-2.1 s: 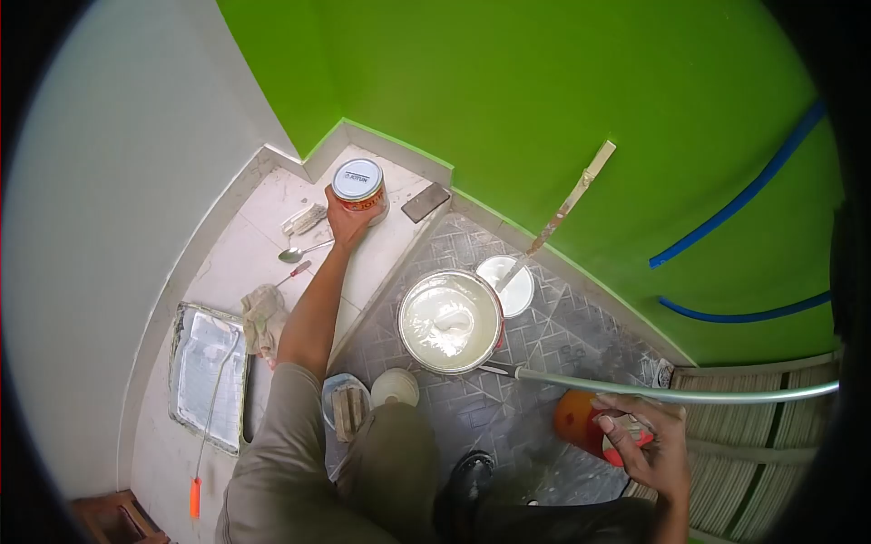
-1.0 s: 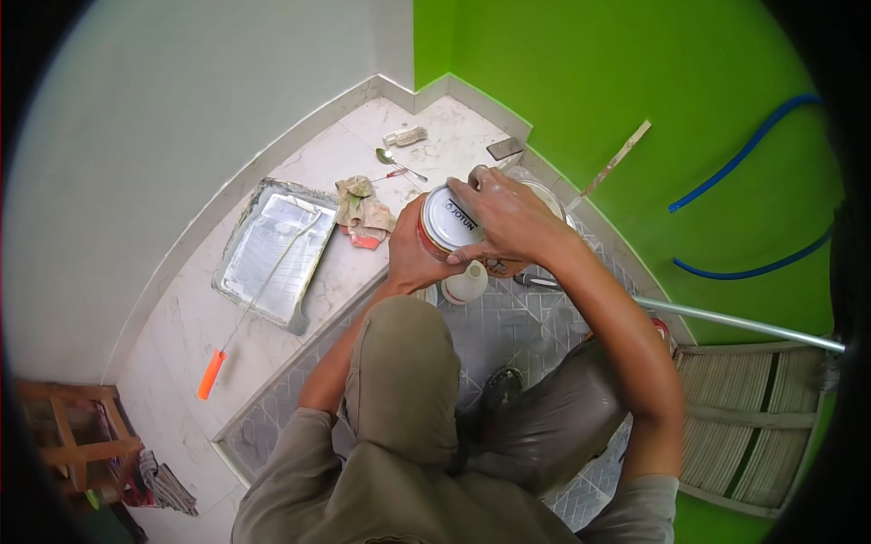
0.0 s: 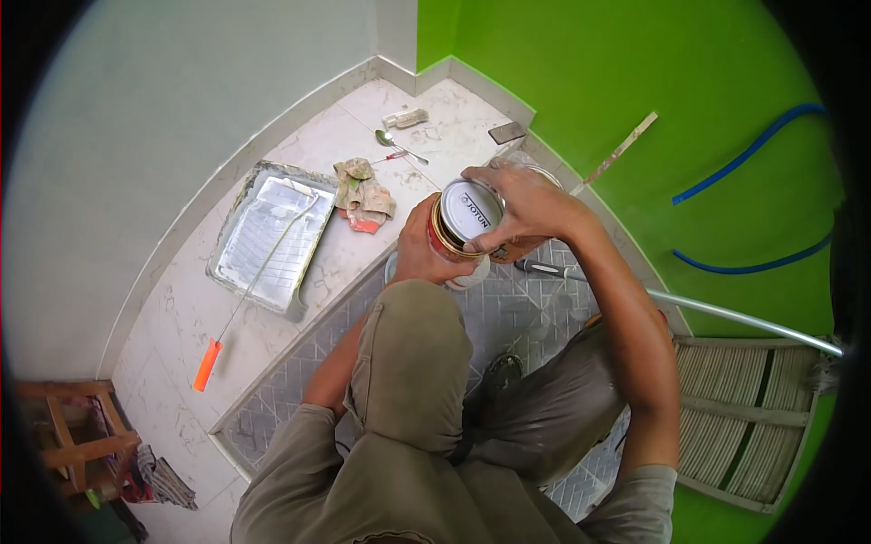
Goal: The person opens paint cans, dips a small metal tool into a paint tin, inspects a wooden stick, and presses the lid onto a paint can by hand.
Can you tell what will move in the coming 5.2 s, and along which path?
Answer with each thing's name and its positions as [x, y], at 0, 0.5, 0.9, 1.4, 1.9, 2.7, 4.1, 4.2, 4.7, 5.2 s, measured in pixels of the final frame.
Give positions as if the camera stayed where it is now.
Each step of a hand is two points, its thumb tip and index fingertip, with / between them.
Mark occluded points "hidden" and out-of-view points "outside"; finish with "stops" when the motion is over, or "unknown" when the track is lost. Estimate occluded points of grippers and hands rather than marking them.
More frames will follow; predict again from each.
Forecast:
round tin lid, white top and gold underside: [471, 212] [546, 154] [564, 156] [564, 157] [563, 156] [564, 159] [570, 163] [570, 162] [568, 163] [563, 163]
left hand: [475, 258]/[446, 196] [473, 255]/[446, 197] [465, 259]/[444, 199] [453, 263]/[444, 204] stops
right hand: [479, 250]/[471, 175] [568, 172]/[541, 121] [590, 172]/[556, 130] [588, 170]/[561, 131] [586, 171]/[559, 128] [587, 176]/[557, 131] [590, 183]/[559, 139] stops

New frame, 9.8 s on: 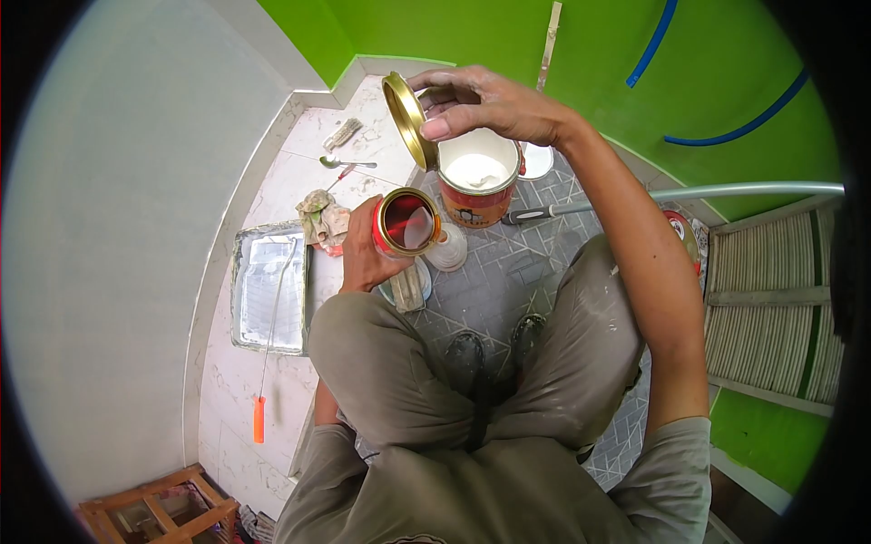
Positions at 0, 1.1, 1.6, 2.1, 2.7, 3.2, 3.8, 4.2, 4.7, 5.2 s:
round tin lid, white top and gold underside: [410, 121] [412, 122] [474, 55] [526, 221] [499, 277] [504, 285] stops
right hand: [424, 131]/[402, 93] [427, 132]/[402, 94] [505, 59]/[468, 25] [538, 241]/[525, 194] [500, 298]/[508, 258] [504, 309]/[515, 264] [512, 302]/[521, 261] [531, 211]/[530, 193] [393, 141]/[392, 133] [347, 178]/[341, 175]

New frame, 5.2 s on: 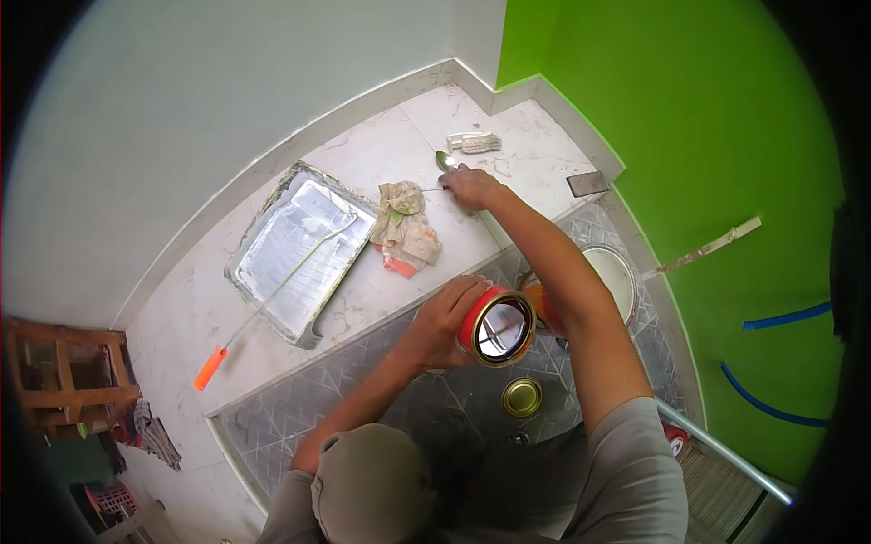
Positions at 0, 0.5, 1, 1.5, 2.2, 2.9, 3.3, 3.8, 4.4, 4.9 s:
small red paint tin: [495, 325] [499, 326] [504, 331] [502, 338] [504, 341] [504, 340] [504, 340] [506, 344] [502, 339] [502, 337]
small red-handled screwdriver: [444, 188] [473, 172] [596, 215] [623, 395] [586, 400] [590, 391] [588, 398] [575, 412] [579, 401] [575, 409]
left hand: [487, 349]/[489, 285] [490, 350]/[492, 284] [499, 352]/[502, 295] [499, 357]/[500, 307] [498, 363]/[502, 310] [501, 358]/[501, 309] [499, 360]/[502, 309] [506, 359]/[503, 314] [500, 358]/[499, 309] [495, 358]/[498, 304]
right hand: [454, 196]/[449, 186] [479, 175]/[484, 169] [603, 175]/[603, 179] [629, 375]/[624, 363] [578, 391]/[580, 377] [588, 378]/[588, 368] [587, 386]/[585, 377] [579, 400]/[577, 390] [576, 393]/[578, 380] [573, 401]/[575, 389]

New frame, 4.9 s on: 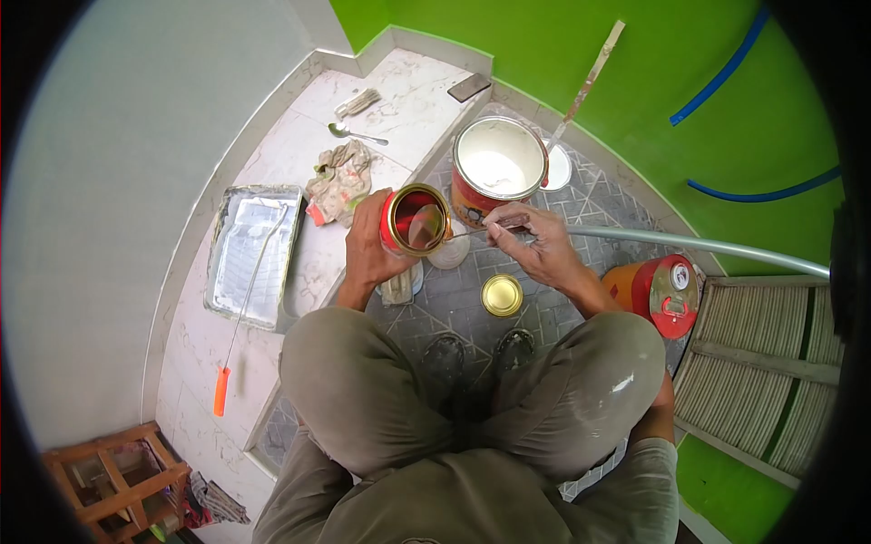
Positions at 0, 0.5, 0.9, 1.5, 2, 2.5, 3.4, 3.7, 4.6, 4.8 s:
small red-handled screwdriver: [483, 230] [489, 223] [490, 212] [494, 210] [500, 210] [493, 221] [488, 229] [491, 219] [491, 228] [494, 217]
right hand: [492, 233]/[489, 223] [499, 223]/[495, 211] [496, 220]/[492, 207] [502, 214]/[497, 206] [508, 213]/[503, 206] [502, 222]/[497, 214] [496, 229]/[491, 221] [500, 222]/[496, 213] [499, 226]/[494, 218] [505, 220]/[499, 211]

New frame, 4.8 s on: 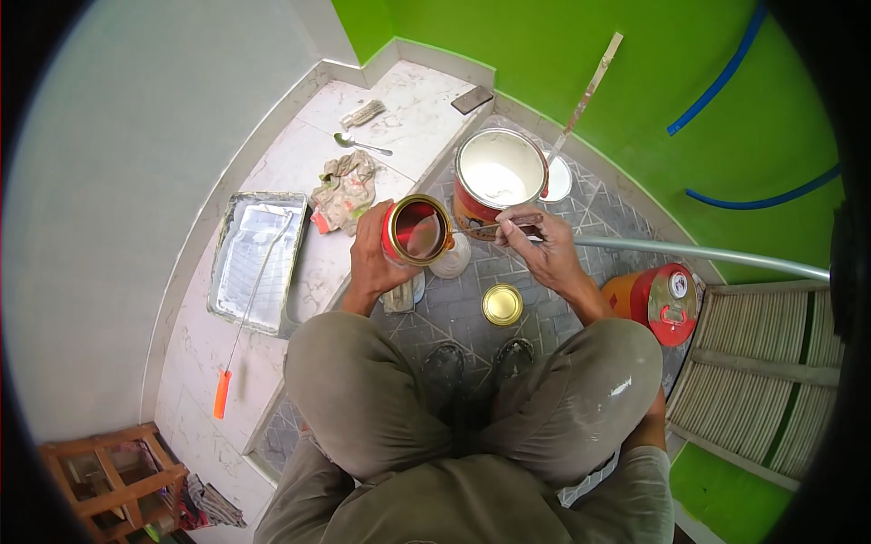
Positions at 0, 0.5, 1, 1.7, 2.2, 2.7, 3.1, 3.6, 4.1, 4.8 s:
right hand: [505, 229]/[499, 220] [490, 228]/[487, 215] [493, 230]/[490, 223] [487, 238]/[486, 227] [488, 244]/[485, 231] [493, 235]/[490, 222] stops

